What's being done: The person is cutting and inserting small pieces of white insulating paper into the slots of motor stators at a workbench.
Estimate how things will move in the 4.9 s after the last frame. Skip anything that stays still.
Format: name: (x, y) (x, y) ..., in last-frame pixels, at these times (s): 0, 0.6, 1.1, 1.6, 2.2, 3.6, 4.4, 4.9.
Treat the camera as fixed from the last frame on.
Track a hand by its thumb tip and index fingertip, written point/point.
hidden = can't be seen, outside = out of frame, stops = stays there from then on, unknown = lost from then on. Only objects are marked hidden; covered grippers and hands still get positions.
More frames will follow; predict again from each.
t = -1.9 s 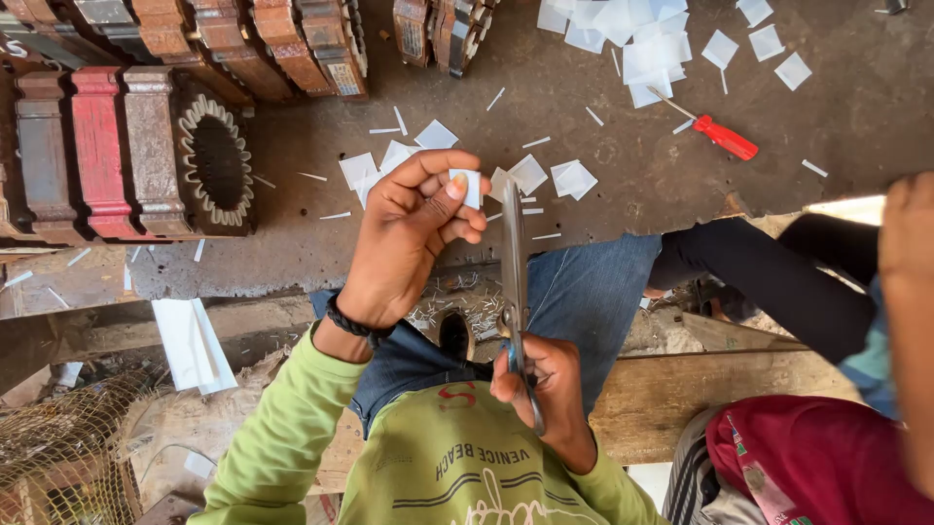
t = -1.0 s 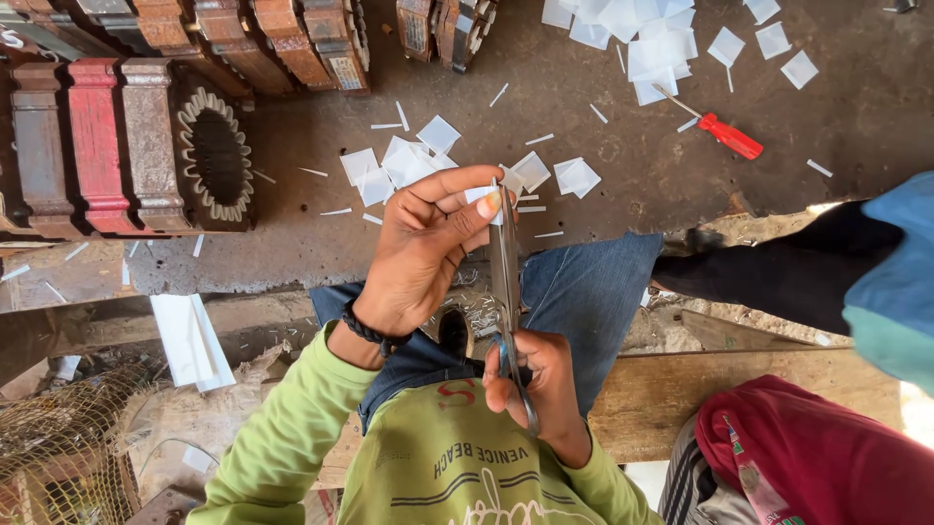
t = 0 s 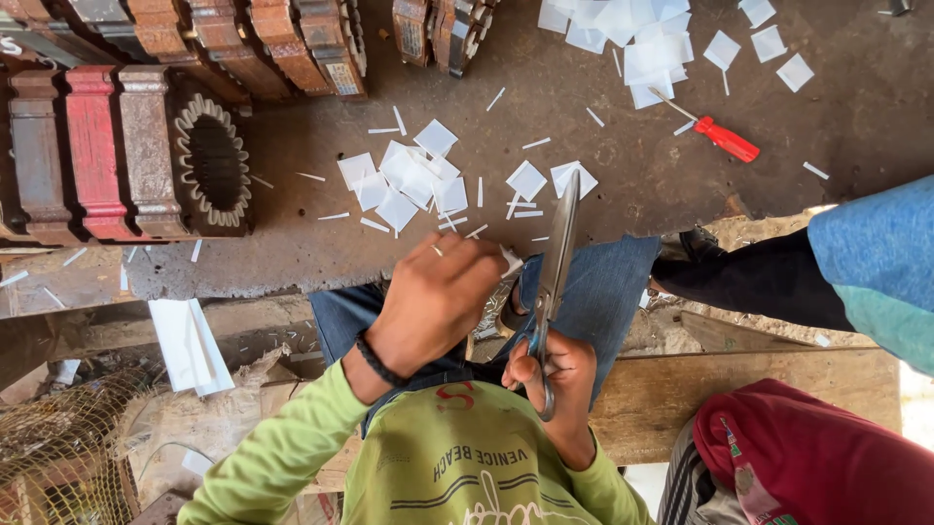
large metal scissors: (549, 296) (513, 310) (509, 309) (509, 303) (502, 313) (565, 292) (516, 316) (507, 317)
small white paper square: (508, 262) (469, 180) (487, 195) (479, 195) (461, 184) hidden hidden hidden
small white paper square: (525, 179) (525, 179) (525, 179) (525, 179) (525, 179) (534, 206) (467, 191) (484, 206)
left hand: (479, 290)/(496, 267) (466, 180)/(479, 156) (486, 200)/(495, 162) (481, 185)/(483, 175) (457, 190)/(473, 162) (549, 263)/(537, 213) (462, 193)/(479, 166) (483, 210)/(494, 178)
right hand: (513, 356)/(517, 366) (501, 408)/(498, 379) (491, 404)/(496, 373) (476, 376)/(500, 370) (488, 406)/(494, 382) (523, 349)/(527, 358) (500, 408)/(500, 381) (487, 411)/(495, 381)

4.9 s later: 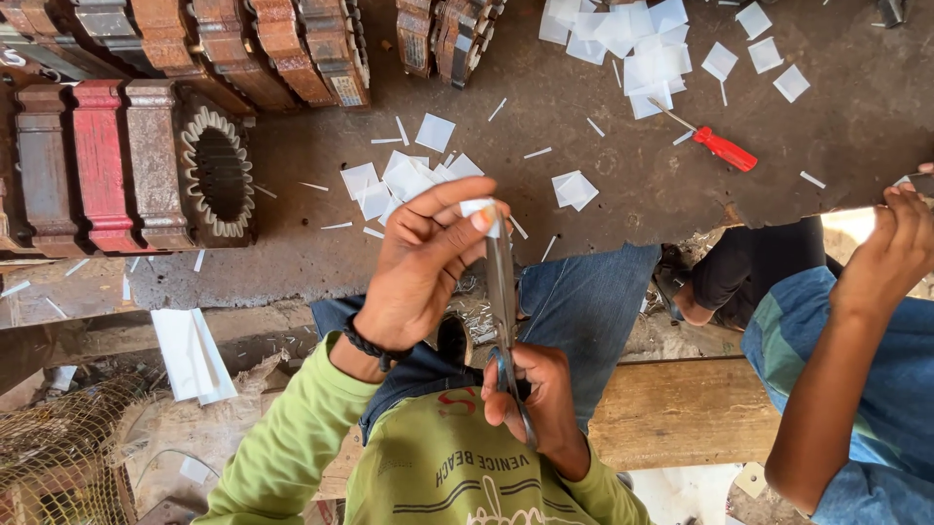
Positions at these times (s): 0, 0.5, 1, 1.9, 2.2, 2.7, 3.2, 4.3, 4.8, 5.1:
large metal scissors: (505, 324) (506, 320) (501, 320) (497, 313) (538, 311) (584, 306) (534, 311) (507, 321) (514, 315) (507, 313)
small white paper square: (480, 216) (478, 218) (462, 194) (474, 212) hidden hidden hidden hidden hidden hidden
small white paper square: (578, 191) (578, 191) (578, 191) (578, 191) (578, 191) (551, 231) (485, 200) (480, 188) (497, 208) (482, 201)
left hand: (479, 219)/(490, 188) (475, 204)/(477, 190) (446, 190)/(464, 166) (478, 216)/(486, 187) (492, 182)/(500, 150) (558, 278)/(553, 242) (478, 196)/(495, 170) (475, 190)/(485, 156) (494, 209)/(505, 180) (482, 199)/(492, 164)
right hand: (487, 418)/(494, 388) (478, 395)/(499, 387) (488, 414)/(496, 387) (463, 380)/(493, 384) (507, 360)/(508, 377) (548, 366)/(538, 366) (505, 389)/(508, 378) (505, 416)/(500, 388) (491, 407)/(500, 379) (476, 395)/(499, 381)

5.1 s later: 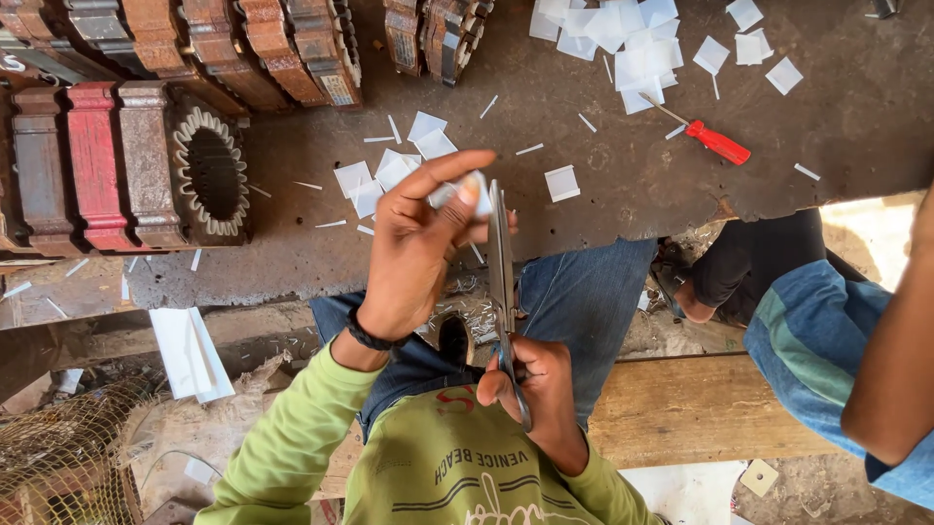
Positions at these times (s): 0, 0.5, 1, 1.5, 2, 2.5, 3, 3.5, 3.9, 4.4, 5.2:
large metal scissors: (504, 309) (506, 313) (490, 320) (498, 312) (568, 310) (555, 305) (501, 322) (507, 317) (510, 313) (500, 318) (502, 318)
small white paper square: (562, 182) (562, 182) (562, 182) (562, 182) (562, 182) (502, 229) (449, 191) (480, 214) (474, 203) (457, 193) (476, 219)
left hand: (476, 194)/(486, 160) (450, 186)/(466, 148) (451, 194)/(458, 158) (477, 218)/(485, 188) (556, 229)/(539, 177) (501, 229)/(517, 209) (448, 189)/(459, 158) (484, 216)/(494, 187) (470, 194)/(460, 188) (447, 194)/(465, 164) (479, 221)/(490, 191)
right hand: (473, 390)/(497, 378) (485, 396)/(495, 381) (484, 415)/(489, 391) (468, 400)/(492, 382) (530, 365)/(526, 368) (516, 359)/(521, 369) (489, 413)/(495, 389) (477, 400)/(497, 378) (475, 378)/(498, 378) (482, 406)/(491, 382) (470, 404)/(493, 382)

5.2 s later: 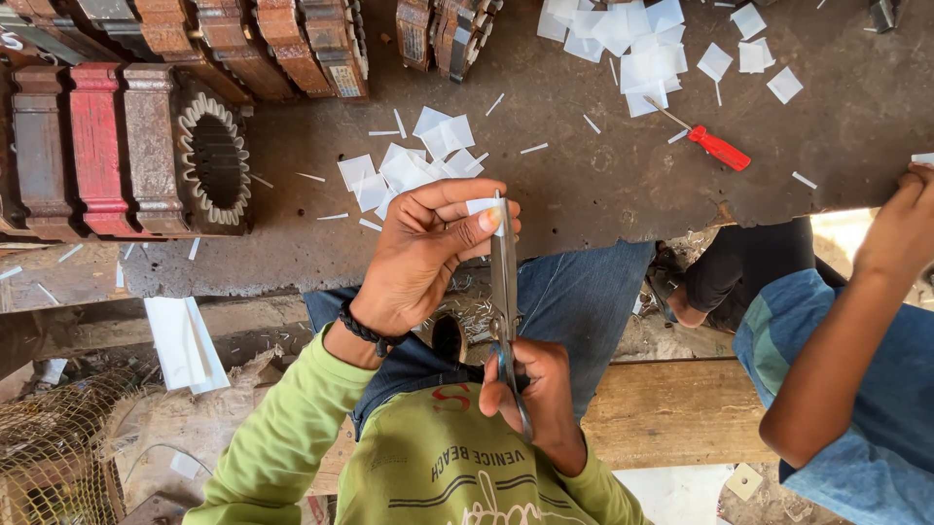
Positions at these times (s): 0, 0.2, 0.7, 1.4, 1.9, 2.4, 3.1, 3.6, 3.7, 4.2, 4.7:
large metal scissors: (505, 318) (503, 313) (648, 197) (657, 188) stops
thin rusty motor stator: (464, 36) (464, 36) (464, 36) (464, 36) (464, 36) (464, 36) (460, 61) (457, 78) (457, 81) (423, 159) (386, 242)
small white paper square: (486, 216) (479, 215) (389, 173) (351, 226) (500, 235) (519, 266) (564, 256) (549, 277) (542, 274) (442, 263) (418, 250)
pile of white paper squares: (410, 163) (410, 163) (410, 163) (445, 153) (528, 162) stops
left hand: (488, 219)/(499, 190) (483, 217)/(492, 188) (368, 175)/(367, 168) (335, 212)/(328, 219) (467, 235)/(472, 232) (505, 269)/(506, 265) (507, 141)/(558, 9) unknown
right hand: (473, 403)/(495, 381) (466, 380)/(495, 383) (706, 261)/(705, 228) (421, 210)/(399, 172) (501, 241)/(518, 208) (554, 249)/(542, 244) (568, 256)/(573, 239) (551, 280)/(559, 259) (547, 281)/(555, 259) (453, 265)/(457, 250) (436, 251)/(432, 243)

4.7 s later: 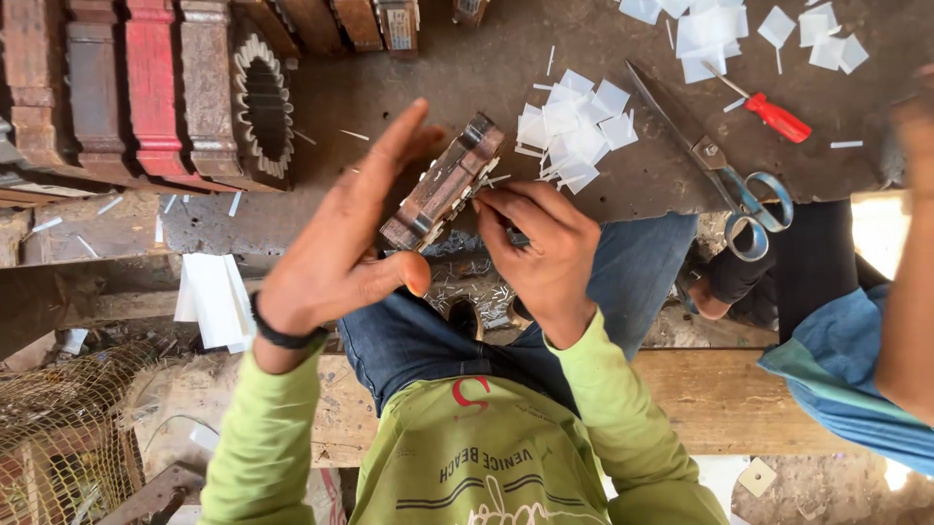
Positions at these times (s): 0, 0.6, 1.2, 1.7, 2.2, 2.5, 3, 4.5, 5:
thin rusty motor stator: (442, 184) (439, 180) (438, 180) (452, 168) (452, 168) (452, 168) (452, 168) (479, 135) (499, 126)
small white paper square: hidden hidden hidden (576, 175) (555, 253) (545, 265) (523, 289) (481, 171) hidden
left hand: (442, 284)/(416, 101) (408, 270)/(407, 115) (399, 274)/(378, 103) (470, 386)/(466, 317) (544, 268)/(540, 245) (529, 271)/(532, 255) (508, 292)/(516, 287) (463, 98)/(473, 102) (495, 64)/(480, 74)
right hand: (486, 202)/(485, 191) (485, 204)/(503, 177) (517, 178)/(559, 139) (548, 215)/(579, 177) (572, 241)/(577, 227) (568, 246)/(572, 246) (537, 283)/(529, 261) (501, 184)/(507, 167) (524, 158)/(571, 121)

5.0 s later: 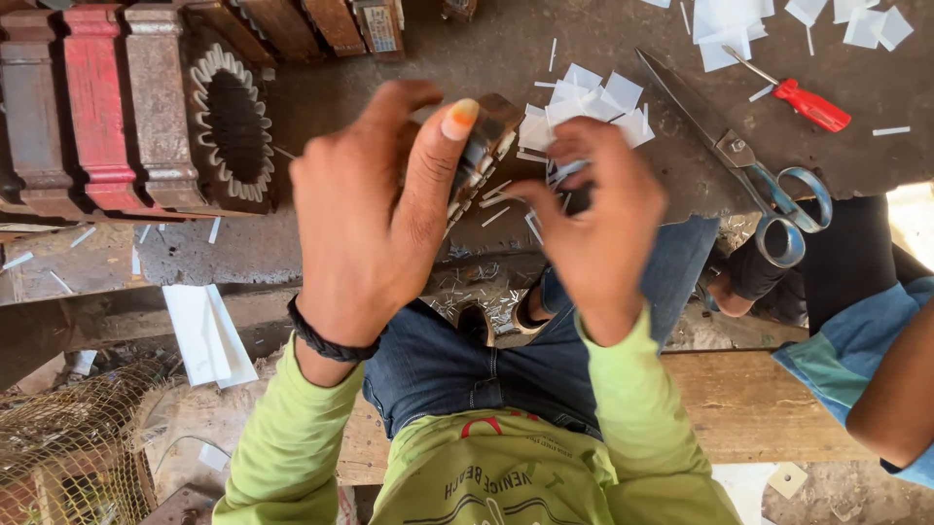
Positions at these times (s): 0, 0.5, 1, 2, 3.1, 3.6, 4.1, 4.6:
thin rusty motor stator: (474, 157) (450, 173) (425, 178) (425, 178) (423, 184) (438, 174) stops
small white paper square: hidden hidden hidden (532, 283) (457, 202) (462, 191) (455, 197) hidden
left hand: (459, 98)/(449, 101) (459, 125)/(374, 26) (473, 373)/(462, 349) (515, 287)/(516, 271) (305, 250)/(364, 151) (337, 217)/(419, 140) (319, 226)/(409, 139) (312, 228)/(391, 120)
right hand: (512, 178)/(559, 138) (571, 143)/(573, 115) (566, 116)/(561, 107) (570, 257)/(556, 263) (473, 207)/(469, 198) (469, 200)/(473, 187) (470, 197)/(496, 164) (577, 159)/(611, 130)

